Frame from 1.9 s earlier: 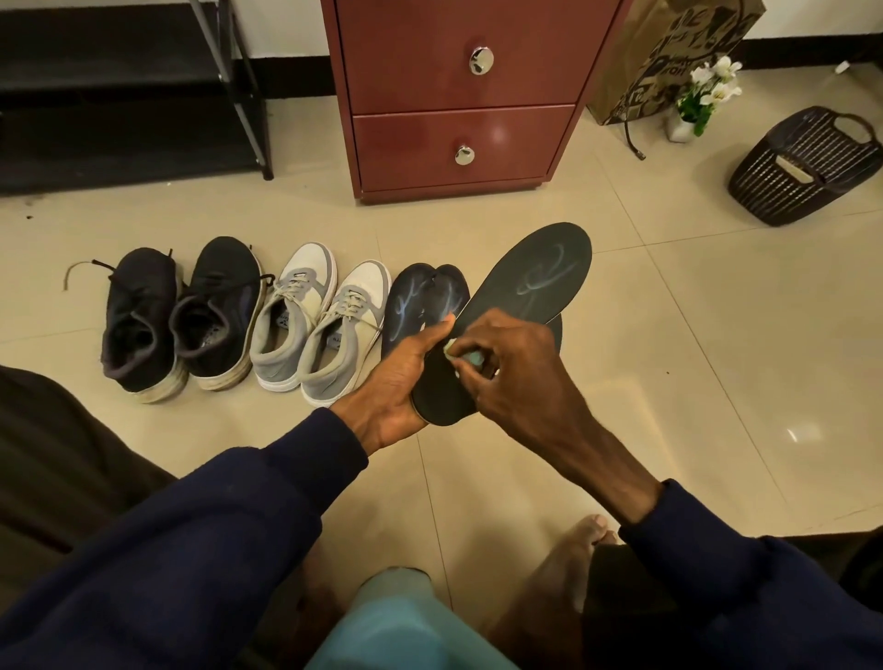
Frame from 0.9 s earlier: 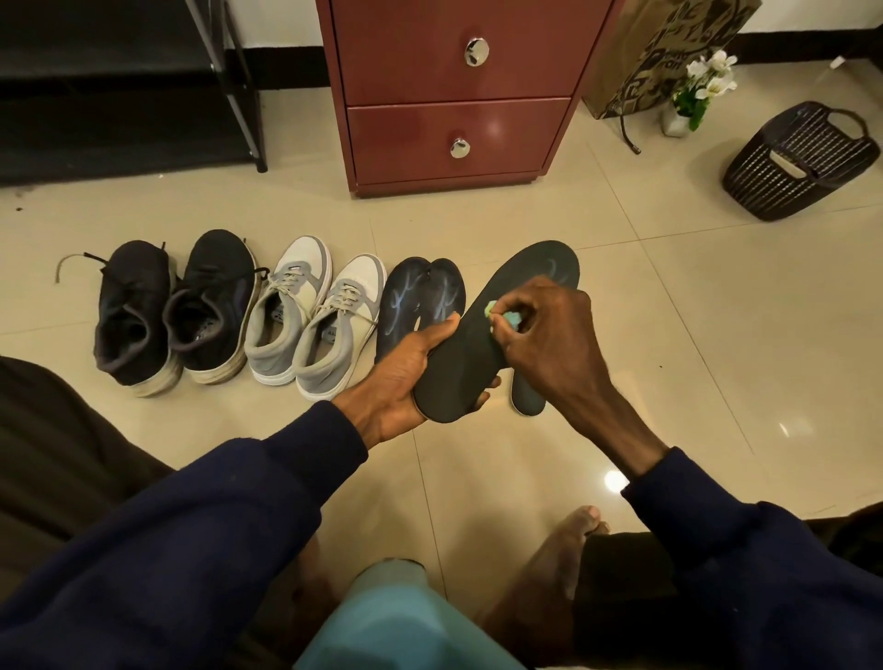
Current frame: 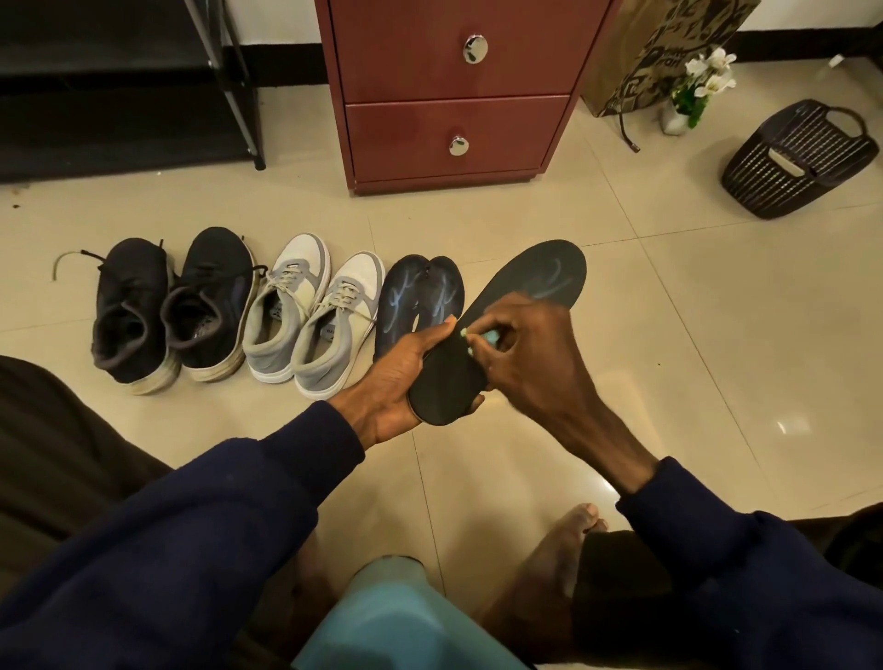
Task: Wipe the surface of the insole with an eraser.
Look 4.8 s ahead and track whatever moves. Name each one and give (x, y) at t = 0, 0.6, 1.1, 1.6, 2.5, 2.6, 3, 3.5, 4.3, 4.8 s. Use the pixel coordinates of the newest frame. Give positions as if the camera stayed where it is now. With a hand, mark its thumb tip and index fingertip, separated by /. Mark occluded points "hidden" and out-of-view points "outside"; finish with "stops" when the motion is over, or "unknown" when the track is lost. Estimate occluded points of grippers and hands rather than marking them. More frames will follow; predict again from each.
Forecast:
dark grey insole: (486, 312) (496, 308) (483, 294) (474, 288) (489, 307) (491, 293) (478, 295) (476, 304) (485, 327) (481, 316)
small light blue eraser: (484, 337) (454, 363) (481, 340) (464, 373) (441, 381) (470, 346) (477, 363) (502, 328) (512, 308) (485, 350)
left hand: (458, 323)/(483, 343) (453, 322)/(475, 341) (443, 307)/(477, 319) (429, 301)/(462, 309) (449, 319)/(474, 341) (450, 318)/(478, 333) (440, 309)/(471, 320) (437, 309)/(476, 323) (459, 324)/(489, 340) (453, 325)/(485, 339)
right hand: (472, 341)/(472, 333) (441, 371)/(439, 361) (468, 348)/(470, 338) (449, 378)/(451, 372) (434, 383)/(430, 375) (456, 353)/(454, 344) (464, 372)/(458, 364) (493, 334)/(491, 326) (493, 315)/(495, 309) (469, 359)/(472, 352)

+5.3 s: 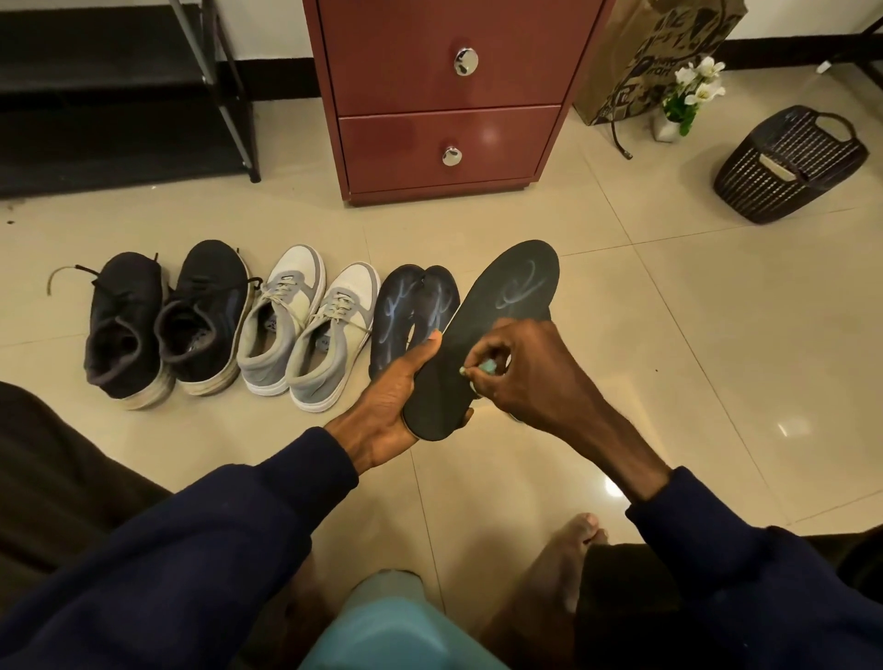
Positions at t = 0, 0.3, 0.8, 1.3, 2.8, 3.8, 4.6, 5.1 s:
dark grey insole: (475, 329) (476, 329) (480, 330) (474, 330) (473, 342) (482, 338) (471, 358) (483, 335)
small light blue eraser: (484, 366) (483, 371) (467, 386) (499, 353) (494, 355) (453, 401) (488, 351) (454, 396)
left hand: (442, 336)/(473, 350) (440, 338)/(471, 351) (440, 337)/(471, 347) (440, 337)/(471, 351) (445, 341)/(473, 356) (442, 342)/(468, 359) (451, 353)/(478, 371) (446, 346)/(471, 360)
right hand: (476, 363)/(479, 362) (467, 380)/(467, 380) (458, 382)/(459, 382) (482, 359)/(485, 359) (470, 375)/(469, 370) (446, 404)/(443, 399) (464, 368)/(463, 360) (442, 409)/(437, 399)

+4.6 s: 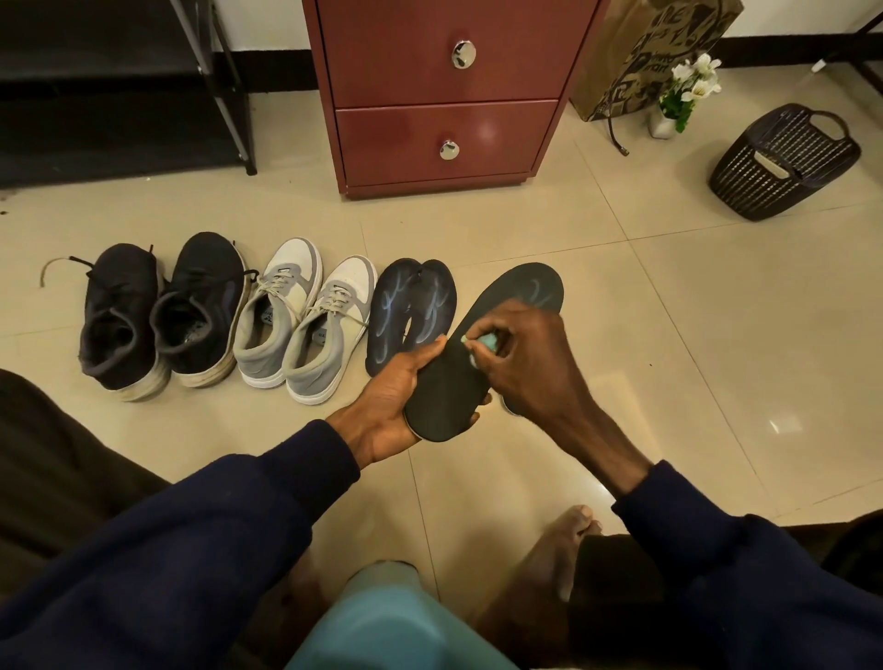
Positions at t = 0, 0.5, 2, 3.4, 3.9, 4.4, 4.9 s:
dark grey insole: (468, 348) (479, 326) (474, 329) (470, 347) (469, 334) (471, 331) (451, 357)
small light blue eraser: (484, 341) (450, 385) (449, 408) (490, 338) (489, 348) (498, 346) (491, 342)
left hand: (447, 343)/(474, 361) (442, 336)/(467, 350) (437, 332)/(462, 347) (448, 342)/(477, 357) (442, 333)/(471, 348) (441, 334)/(475, 347) (429, 316)/(480, 338)
right hand: (460, 358)/(459, 349) (438, 398)/(433, 388) (442, 411)/(434, 407) (480, 339)/(477, 335) (477, 355)/(476, 349) (479, 358)/(477, 353) (483, 352)/(480, 343)

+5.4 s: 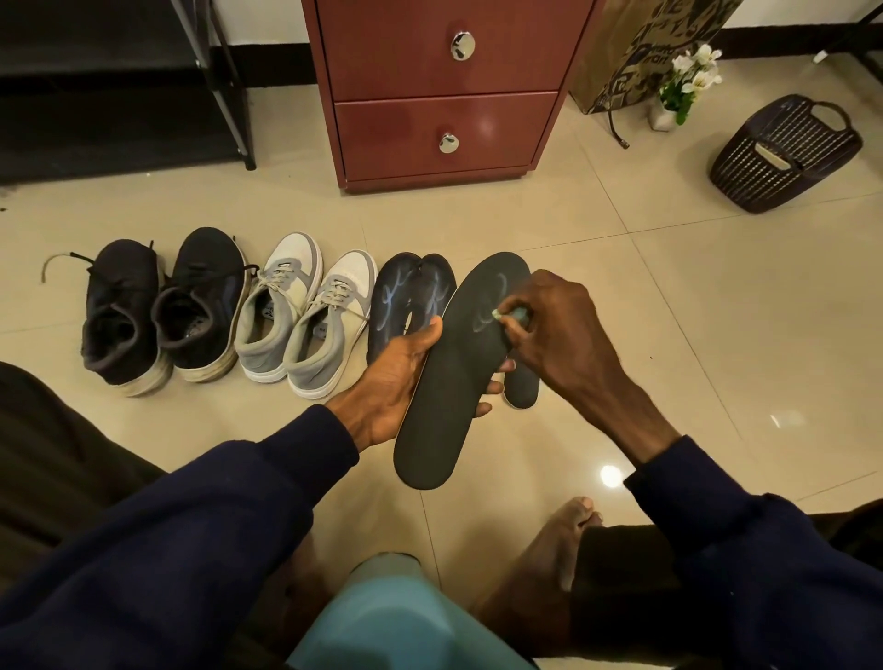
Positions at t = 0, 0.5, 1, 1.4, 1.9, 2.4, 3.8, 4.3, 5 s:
small light blue eraser: (513, 315) (514, 315) (509, 324) (513, 323) (464, 355) (438, 397) (494, 335) (527, 308) (468, 372)
right hand: (505, 330)/(498, 319) (505, 320)/(502, 312) (492, 338)/(487, 332) (492, 337)/(488, 331) (453, 366)/(446, 357) (434, 399)/(425, 393) (498, 339)/(490, 332) (521, 317)/(513, 309) (464, 378)/(456, 371)

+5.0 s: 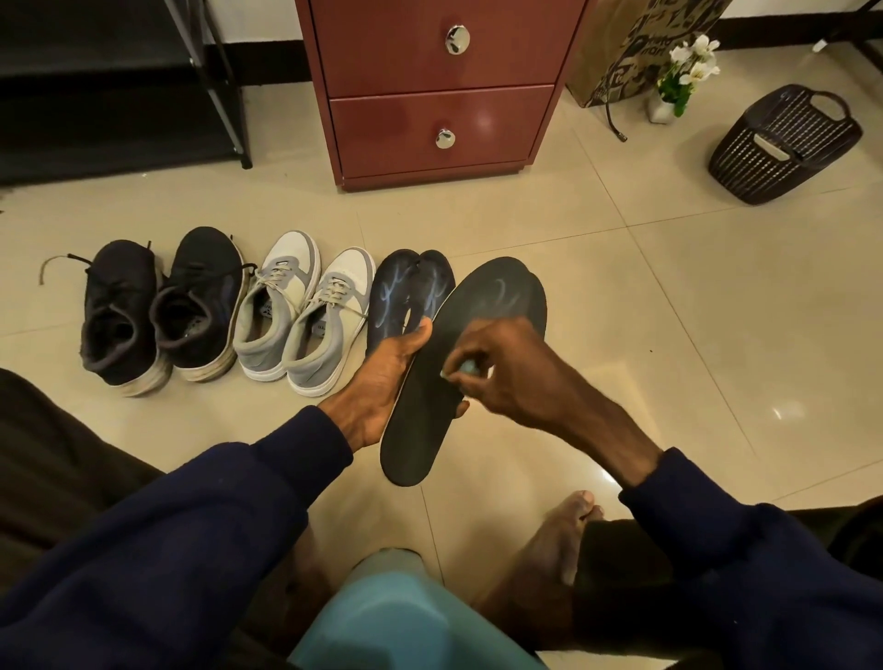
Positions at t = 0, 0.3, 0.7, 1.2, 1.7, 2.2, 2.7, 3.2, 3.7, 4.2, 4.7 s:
dark grey insole: (440, 369) (443, 366) (444, 367) (435, 400) (433, 408) (432, 405) (430, 402) (431, 400) (434, 407) (432, 411) (427, 411)
small light blue eraser: (466, 367) (503, 333) (512, 324) (509, 314) (508, 312) (486, 336) (475, 354) (493, 335) (522, 315) (517, 311) (487, 332)
left hand: (440, 321)/(478, 344) (436, 315)/(479, 340) (438, 318)/(480, 343) (446, 311)/(493, 350) (453, 318)/(497, 351) (446, 318)/(488, 351) (435, 315)/(479, 344) (439, 314)/(483, 348) (444, 317)/(487, 353) stops
right hand: (462, 374)/(454, 367) (493, 343)/(485, 339) (504, 332)/(496, 328) (501, 322)/(496, 313) (500, 321)/(494, 312) (469, 355)/(464, 346) (463, 361)/(456, 355) (491, 338)/(485, 333) (511, 322)/(506, 315) (499, 325)/(496, 314) (474, 336)/(472, 331)

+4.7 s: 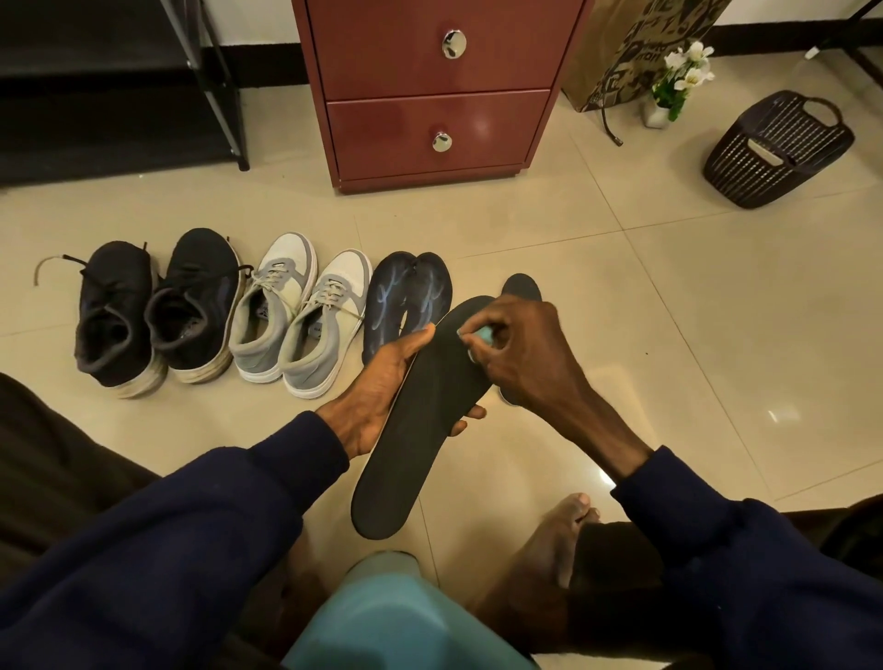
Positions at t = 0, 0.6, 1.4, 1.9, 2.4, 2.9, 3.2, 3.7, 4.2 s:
small light blue eraser: (481, 334) (505, 320) (489, 333) (510, 318) (509, 320) (486, 325) (520, 304) stops
right hand: (469, 339)/(467, 333) (495, 321)/(490, 317) (481, 336)/(475, 332) (498, 324)/(496, 314) (494, 322)/(495, 313) (465, 335)/(463, 326) (512, 308)/(505, 303) stops

